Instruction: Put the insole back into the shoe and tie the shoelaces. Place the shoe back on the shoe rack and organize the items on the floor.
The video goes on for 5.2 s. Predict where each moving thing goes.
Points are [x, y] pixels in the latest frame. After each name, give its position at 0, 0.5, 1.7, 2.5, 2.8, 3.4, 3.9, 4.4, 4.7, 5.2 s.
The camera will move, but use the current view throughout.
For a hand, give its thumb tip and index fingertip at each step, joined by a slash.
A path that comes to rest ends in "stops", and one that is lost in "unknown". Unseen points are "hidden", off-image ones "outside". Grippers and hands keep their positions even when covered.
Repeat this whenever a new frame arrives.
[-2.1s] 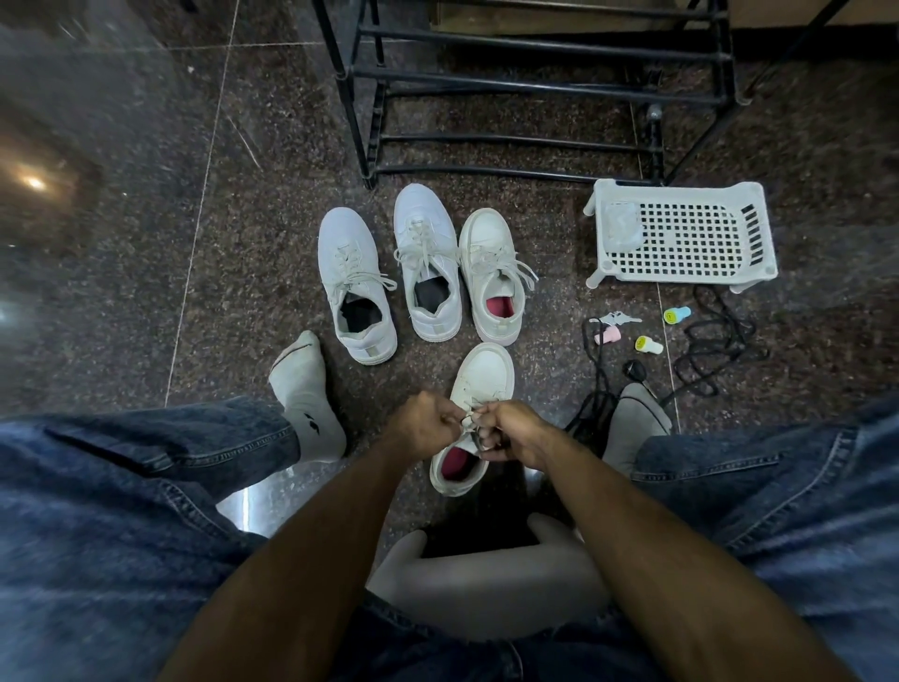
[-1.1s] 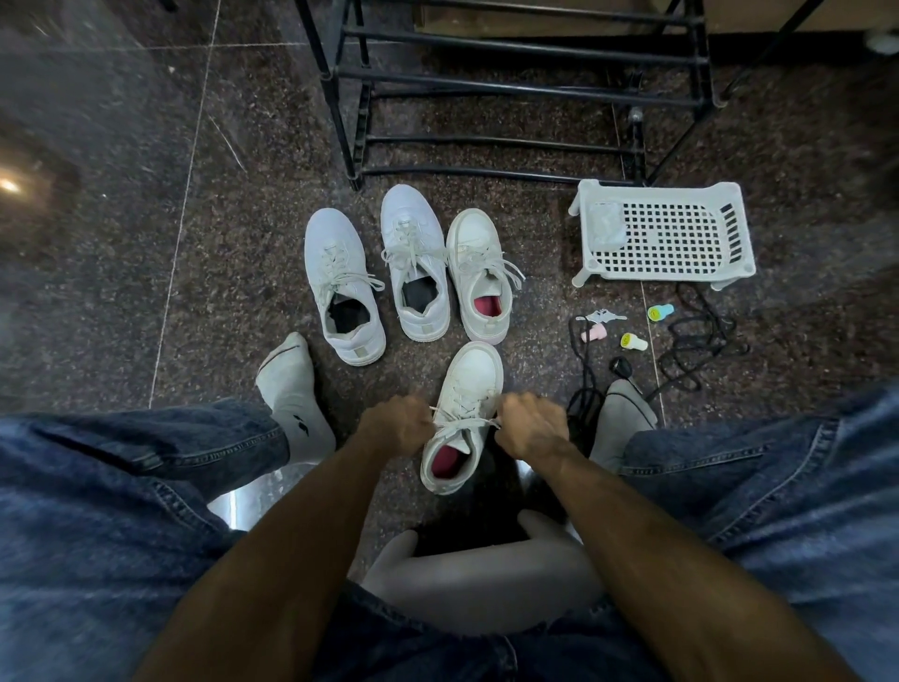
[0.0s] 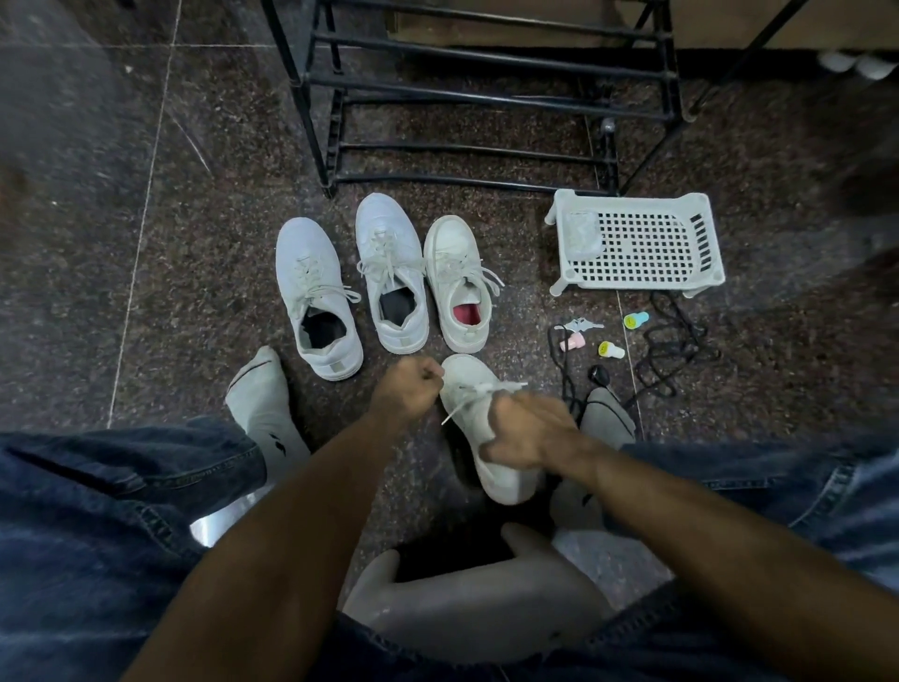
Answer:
white sneaker with pink insole: [485, 422] [553, 330] [601, 221] outside outside outside outside stops
white sneaker with pink insole: [458, 283] [459, 271] [522, 210] outside outside outside outside stops
white sneaker with black insole: [316, 298] [316, 298] [316, 298] [316, 298] [316, 298] [316, 298] [316, 298] [314, 290] [332, 297] [392, 242]
white sneaker with black insole: [392, 273] [392, 273] [392, 273] [392, 273] [392, 273] [392, 273] [392, 273] [395, 276] [404, 286] [487, 225]
left hand: [436, 379]/[448, 381] [470, 341]/[472, 307] [527, 245]/[534, 228] outside outside outside [379, 292]/[381, 277] [343, 355]/[342, 336] [364, 352]/[357, 333] [405, 258]/[417, 223]
right hand: [481, 446]/[499, 425] [545, 317]/[571, 314] [608, 238]/[651, 227] outside outside outside [456, 302]/[444, 285] [400, 337]/[396, 322] [411, 336]/[414, 323] [515, 239]/[537, 219]

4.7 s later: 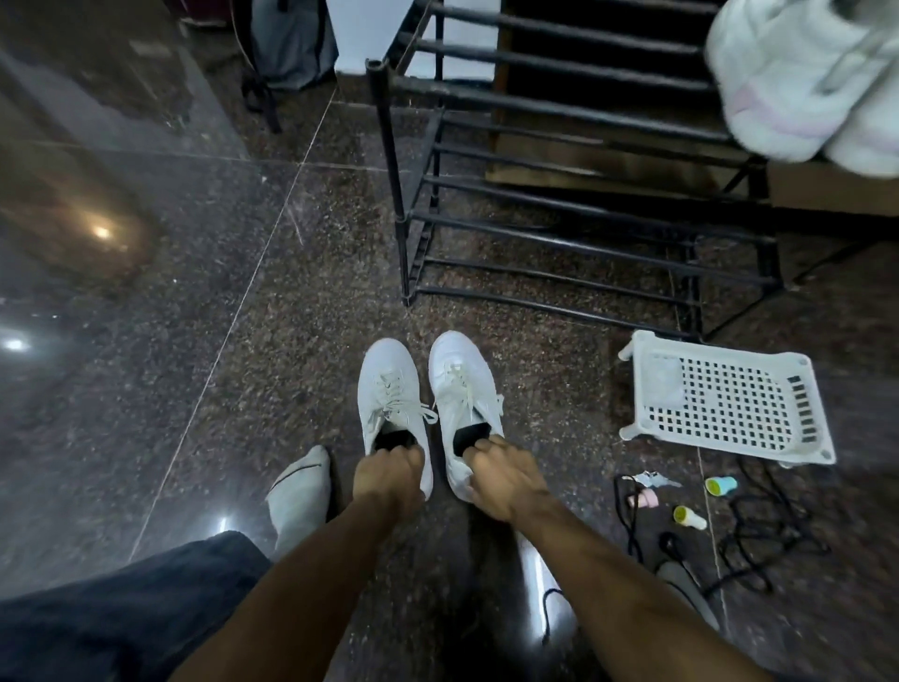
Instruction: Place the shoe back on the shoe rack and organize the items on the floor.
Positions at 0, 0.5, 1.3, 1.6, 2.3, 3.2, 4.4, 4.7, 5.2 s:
white sneaker with black insole: [393, 415] [475, 422] outside [524, 9] [538, 43] stops
white sneaker with black insole: [465, 408] [586, 416] outside [631, 5] [680, 51] stops
black shoelace: [628, 523] [628, 523] [628, 523] [628, 523] [628, 523] [629, 612] [684, 564] [731, 448] [728, 435]
left hand: [415, 480]/[411, 456] [484, 430]/[499, 388] [507, 21]/[531, 19] [527, 43]/[558, 20] [549, 321]/[558, 260] [590, 571]/[606, 576] [659, 525]/[660, 539] [681, 438]/[678, 459] [780, 443]/[752, 455]
right hand: [466, 472]/[471, 456] [608, 434]/[636, 419] [672, 28]/[724, 25] [631, 46]/[645, 46] [654, 327]/[650, 293] [657, 615]/[648, 608] [715, 538]/[732, 544] [828, 497]/[838, 508] [856, 536]/[843, 522]

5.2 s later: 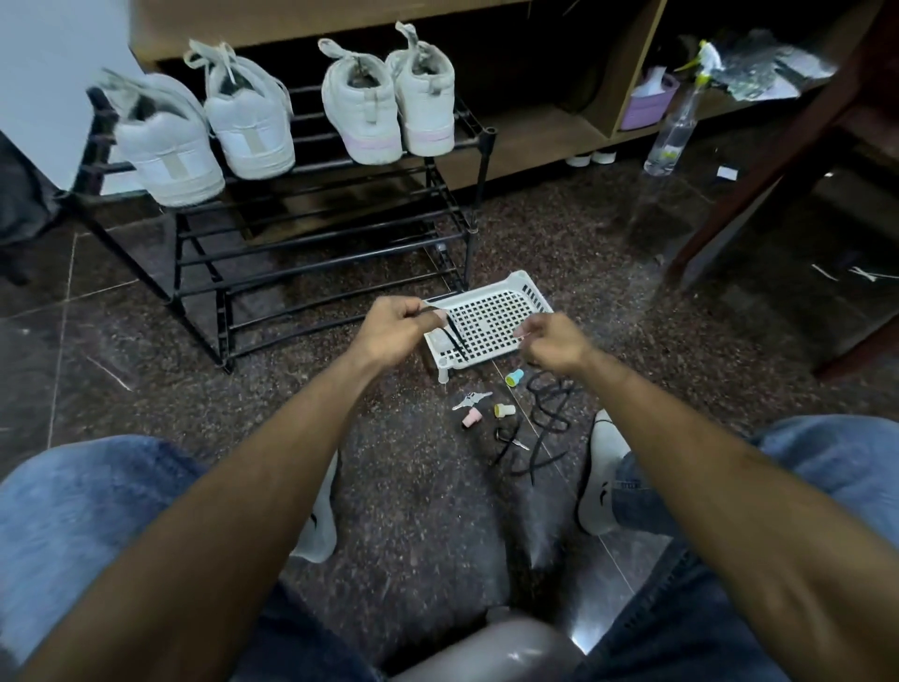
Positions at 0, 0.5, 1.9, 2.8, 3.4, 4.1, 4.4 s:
black shoelace: [452, 332] [453, 298] [449, 229] [421, 298] [441, 296] [411, 345] [406, 341]
left hand: [442, 315]/[438, 331] [440, 291]/[431, 295] [443, 240]/[445, 238] [292, 318]/[287, 307] [473, 323]/[477, 329] [365, 301]/[385, 305] [397, 312]/[415, 302]
right hand: [525, 349]/[515, 345] [467, 292]/[468, 304] [458, 243]/[459, 244] [465, 311]/[470, 308] [436, 268]/[441, 263] [448, 362]/[448, 353] [440, 321]/[433, 322]

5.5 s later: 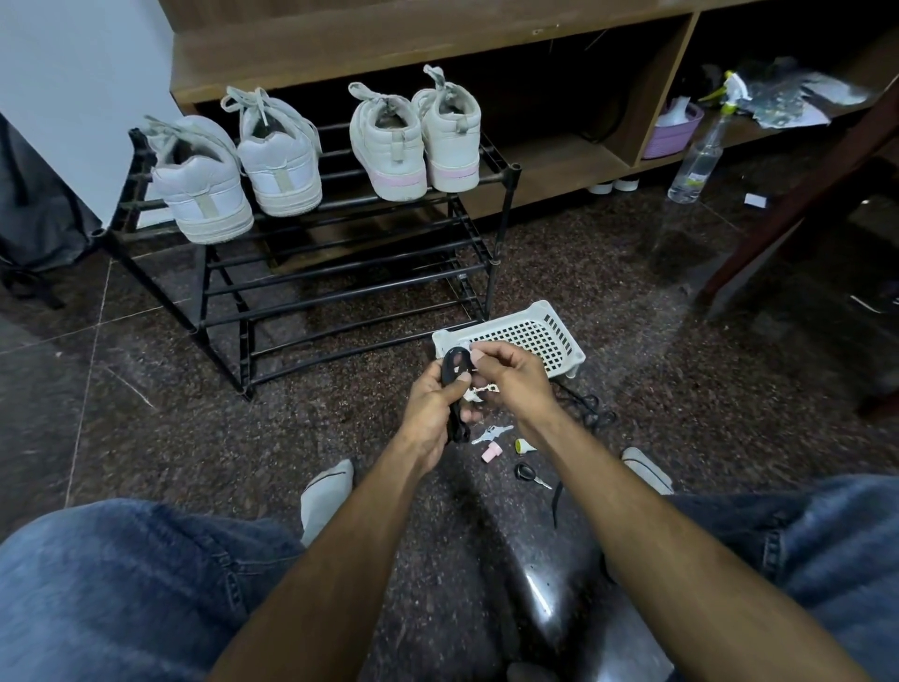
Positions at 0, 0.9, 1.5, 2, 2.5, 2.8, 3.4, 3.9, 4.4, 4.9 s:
black shoelace: [457, 382] [460, 394] [460, 393] [451, 412] [456, 389] [515, 336] [526, 328] [538, 337] stops
black shoelace: [580, 411] [580, 411] [580, 411] [580, 411] [580, 411] [580, 411] [580, 411] [580, 411] [563, 430] [526, 407]
left hand: [470, 377]/[472, 362] [469, 400]/[475, 372] [474, 389]/[477, 382] [447, 380]/[460, 382] [459, 371]/[467, 371] [458, 372]/[446, 373] [452, 378]/[452, 386] [439, 399]/[435, 401] [459, 477]/[465, 472] [514, 385]/[525, 377]
right hand: [475, 361]/[467, 354] [473, 364]/[460, 381] [471, 378]/[468, 380] [463, 397]/[459, 388] [455, 395]/[457, 401] [511, 343]/[516, 346] [532, 358]/[527, 336] [586, 408]/[599, 402] [556, 444]/[560, 455] [513, 359]/[519, 358]

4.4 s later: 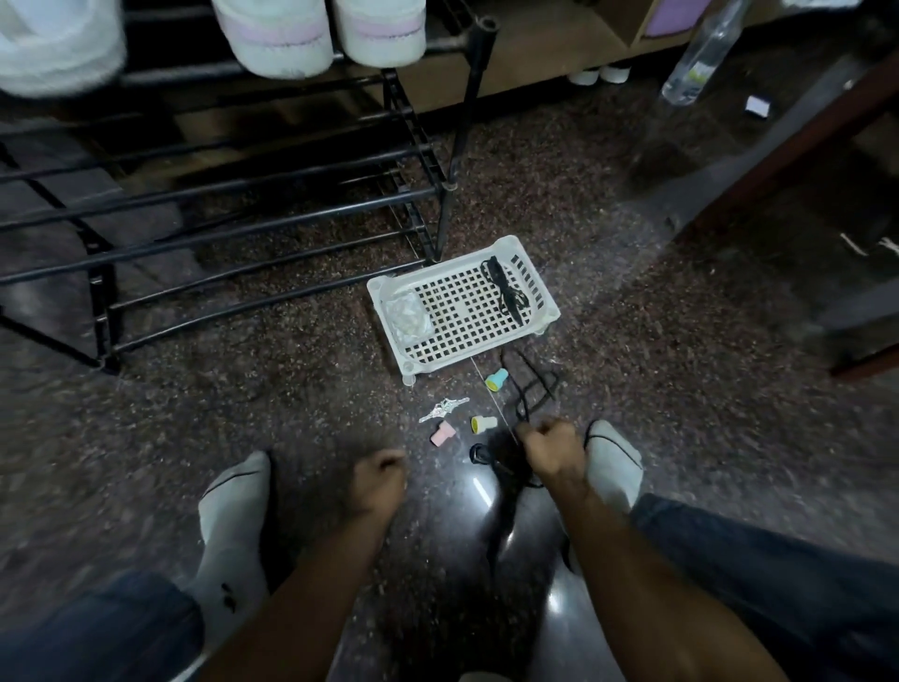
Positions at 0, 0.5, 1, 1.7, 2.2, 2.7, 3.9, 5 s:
black shoelace: [531, 415] [497, 449] [432, 330] [425, 402] [398, 226] outside [358, 243] [469, 404]
left hand: [403, 469]/[410, 467] [479, 407]/[495, 399] [349, 333]/[361, 350] [349, 367]/[349, 381] [327, 216]/[329, 186] unknown
right hand: [521, 429]/[525, 439] [479, 374]/[490, 384] [499, 310]/[511, 322] [513, 386]/[509, 374] [439, 267]/[428, 303] [394, 202]/[379, 209] [283, 294]/[280, 249] [451, 309]/[431, 280]

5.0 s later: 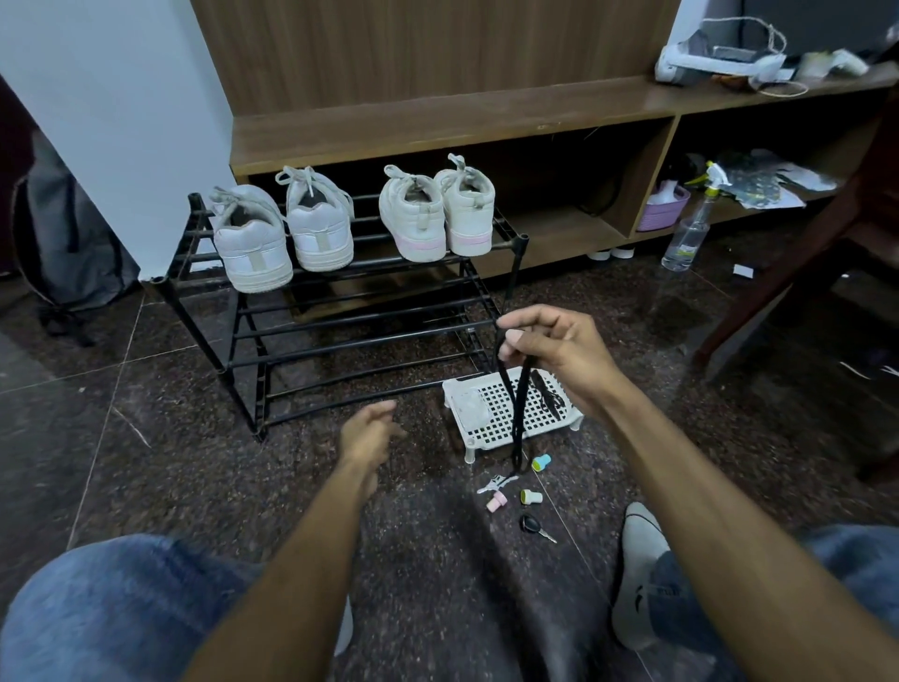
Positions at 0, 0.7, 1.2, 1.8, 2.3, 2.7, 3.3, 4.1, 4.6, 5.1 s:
black shoelace: [515, 387] [461, 422] [458, 423] [458, 417] [474, 403] [511, 366] stops
small pink stamp: [496, 501] [496, 501] [496, 501] [496, 501] [496, 501] [496, 501] [496, 501] [496, 499] [500, 440] [493, 393]
small turquoise stamp: [541, 461] [541, 461] [541, 461] [541, 461] [541, 461] [541, 461] [541, 461] [542, 462] [526, 418] [504, 396]
left hand: [400, 436]/[399, 405] [434, 359]/[452, 393] [395, 361]/[422, 376] [436, 373]/[453, 372] [453, 398]/[465, 402] [462, 421]/[451, 423] [464, 433]/[464, 432] [498, 503]/[484, 493] [497, 446]/[490, 444] [494, 389]/[492, 381]
right hand: [507, 340]/[500, 326] [554, 340]/[552, 322] [490, 434]/[486, 417] [444, 422]/[445, 404] [479, 429]/[479, 439] [523, 392]/[523, 402] [524, 398]/[531, 400] [532, 462]/[548, 463] [520, 421]/[529, 418] [504, 396]/[506, 397]

